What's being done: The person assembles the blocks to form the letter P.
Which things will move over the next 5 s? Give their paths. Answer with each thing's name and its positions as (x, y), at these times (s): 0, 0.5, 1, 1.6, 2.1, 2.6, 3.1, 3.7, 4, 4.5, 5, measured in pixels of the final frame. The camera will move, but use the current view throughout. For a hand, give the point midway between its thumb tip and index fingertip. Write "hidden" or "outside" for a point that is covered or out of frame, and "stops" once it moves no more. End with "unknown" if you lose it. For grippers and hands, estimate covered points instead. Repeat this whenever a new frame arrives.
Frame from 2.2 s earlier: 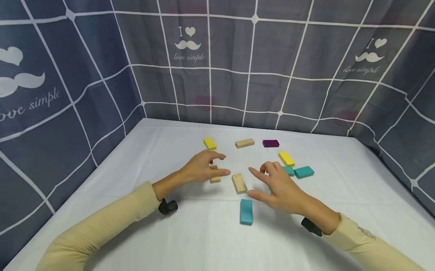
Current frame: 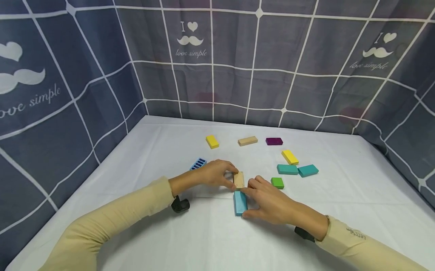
plain wooden block: (217, 171) (217, 171) (217, 171) (217, 171) (217, 171) (217, 171) (217, 171) (219, 169) (227, 159) (236, 164) (237, 164)
left hand: (237, 181) (237, 180) (237, 180) (237, 180) (237, 180) (225, 167) (213, 172) (216, 170) (225, 161) (234, 164) (235, 164)
right hand: (240, 206) (242, 206) (242, 206) (240, 199) stops

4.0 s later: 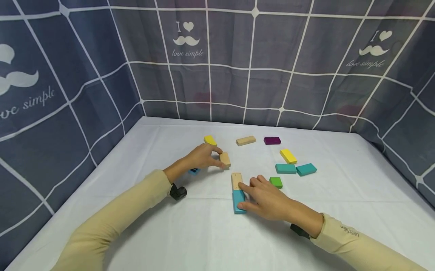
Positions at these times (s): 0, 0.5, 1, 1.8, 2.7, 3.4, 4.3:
plain wooden block: (225, 160) (233, 164) stops
blue striped block: (194, 170) (194, 170) (194, 170) (194, 170) (194, 170) (197, 166) (207, 157)
left hand: (223, 161) (232, 165) (233, 164) (233, 165) (203, 159) (195, 167) (205, 158)

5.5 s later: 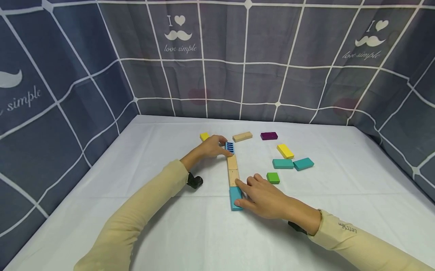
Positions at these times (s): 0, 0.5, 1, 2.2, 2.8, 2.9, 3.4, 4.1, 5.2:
yellow block: (205, 137) (205, 137) (205, 137) (205, 137) (208, 138) (208, 138) (214, 136) (230, 137) (229, 137)
left hand: (229, 148) (227, 146) (227, 147) (214, 135) (202, 140) (203, 140) (209, 136) (225, 136) (225, 136)

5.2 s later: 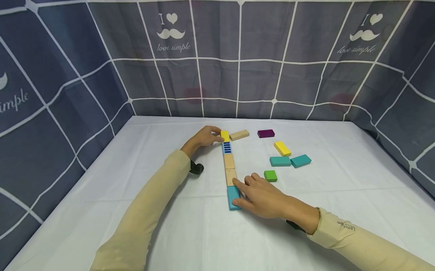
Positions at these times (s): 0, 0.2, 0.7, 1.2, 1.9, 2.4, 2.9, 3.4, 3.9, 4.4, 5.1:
left hand: (221, 135) (221, 135) (221, 136) (222, 136) (222, 135) (229, 153) (229, 157) unknown
right hand: (232, 195) (232, 195) (232, 195) (232, 195) (232, 194) (232, 194) (232, 194) (232, 194) (231, 193) (238, 151) (239, 135)

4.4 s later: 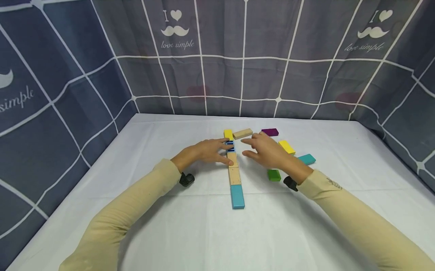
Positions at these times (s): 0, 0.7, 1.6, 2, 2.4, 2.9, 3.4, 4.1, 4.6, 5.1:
purple block: (270, 132) (270, 132) (270, 132) (270, 132) (270, 132) (270, 132) (267, 131) (258, 128) stops
right hand: (241, 150) (242, 134) (241, 129) (240, 127) (247, 124) (269, 131) (271, 132) (261, 129) stops

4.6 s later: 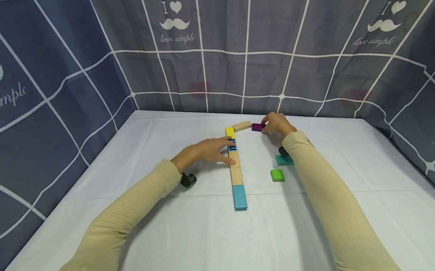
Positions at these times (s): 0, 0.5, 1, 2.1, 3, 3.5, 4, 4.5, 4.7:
right hand: (262, 128) (263, 126) (262, 126) (240, 124) (242, 125) (262, 123) (279, 141) (286, 146) (287, 146)

